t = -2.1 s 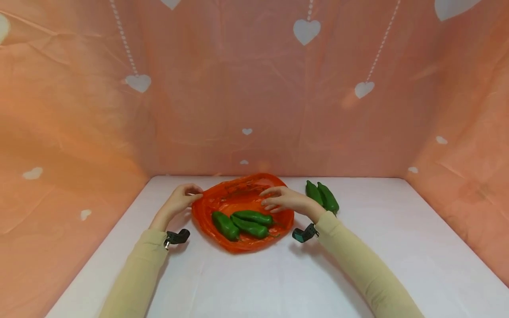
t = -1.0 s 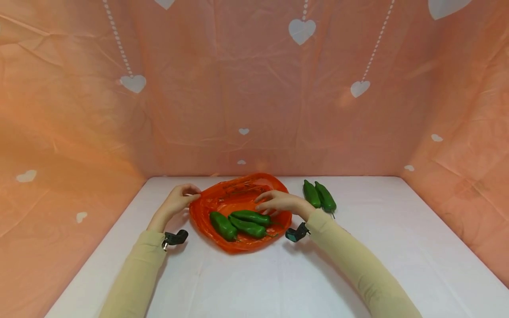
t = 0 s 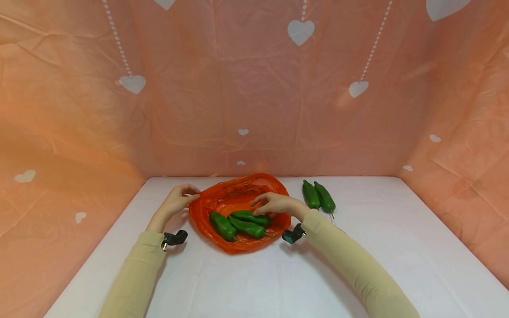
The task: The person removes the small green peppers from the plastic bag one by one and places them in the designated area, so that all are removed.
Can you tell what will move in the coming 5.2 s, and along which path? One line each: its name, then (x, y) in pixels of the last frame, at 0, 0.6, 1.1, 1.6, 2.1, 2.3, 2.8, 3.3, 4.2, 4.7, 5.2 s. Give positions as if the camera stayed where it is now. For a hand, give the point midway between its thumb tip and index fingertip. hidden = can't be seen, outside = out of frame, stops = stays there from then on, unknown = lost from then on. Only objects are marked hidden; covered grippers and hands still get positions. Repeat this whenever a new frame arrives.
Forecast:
slender green pepper: (251, 217) (251, 217) (250, 219) (251, 219) (252, 211) (253, 207) (255, 195) (262, 185) (301, 169) (324, 175) (338, 179)
right hand: (248, 210) (249, 213) (248, 216) (249, 218) (249, 210) (250, 206) (253, 195) (260, 185) (300, 170) (323, 174) (337, 178)

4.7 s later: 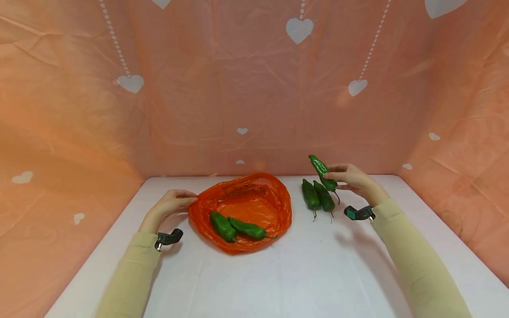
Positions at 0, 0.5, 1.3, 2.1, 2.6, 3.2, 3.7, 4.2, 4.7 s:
slender green pepper: (323, 173) (337, 177) (338, 189) (339, 194) stops
right hand: (322, 172) (336, 176) (335, 187) (335, 192) (335, 194) (336, 192) (339, 174) (318, 163) (289, 164)

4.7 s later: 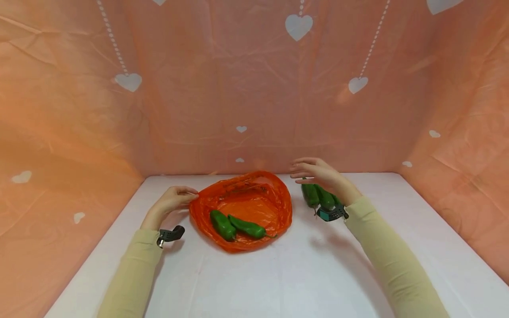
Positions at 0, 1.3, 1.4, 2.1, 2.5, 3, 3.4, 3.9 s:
right hand: (290, 164) (258, 192) (256, 195) (250, 211) (249, 217) (247, 221) (247, 223) (246, 226)

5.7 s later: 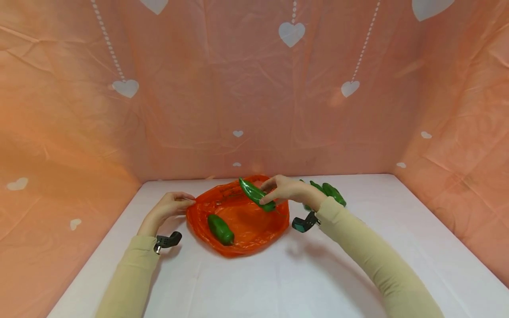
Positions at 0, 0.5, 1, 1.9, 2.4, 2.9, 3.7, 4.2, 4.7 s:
curved green pepper: (257, 195) (286, 175) (320, 172) (351, 183) (352, 190) (351, 191) stops
right hand: (256, 198) (285, 177) (319, 174) (349, 184) (350, 191) stops

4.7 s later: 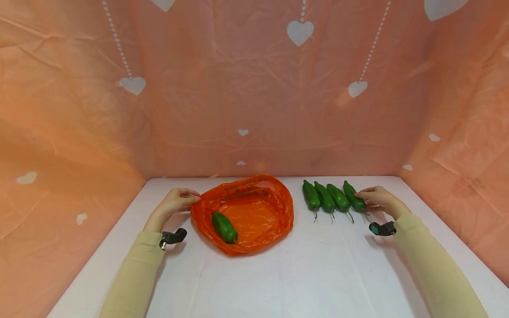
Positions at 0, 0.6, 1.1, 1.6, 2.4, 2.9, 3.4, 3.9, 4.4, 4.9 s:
right hand: (354, 196) (358, 194) (355, 194) (357, 191) (353, 167) (323, 161) (290, 164) (269, 175) (252, 191) (235, 203)

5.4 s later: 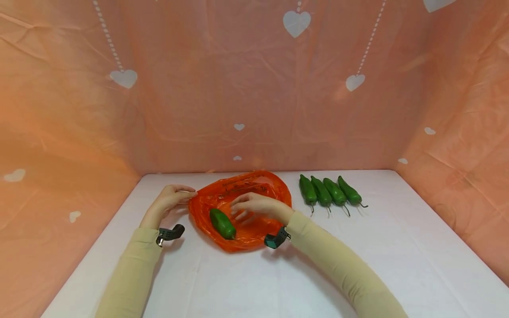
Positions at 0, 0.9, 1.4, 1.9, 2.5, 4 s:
plump green pepper: (223, 223) (222, 224) (222, 224) (222, 224) (224, 222) (254, 178)
right hand: (228, 209) (219, 220) (218, 222) (219, 222) (222, 219) (254, 176)

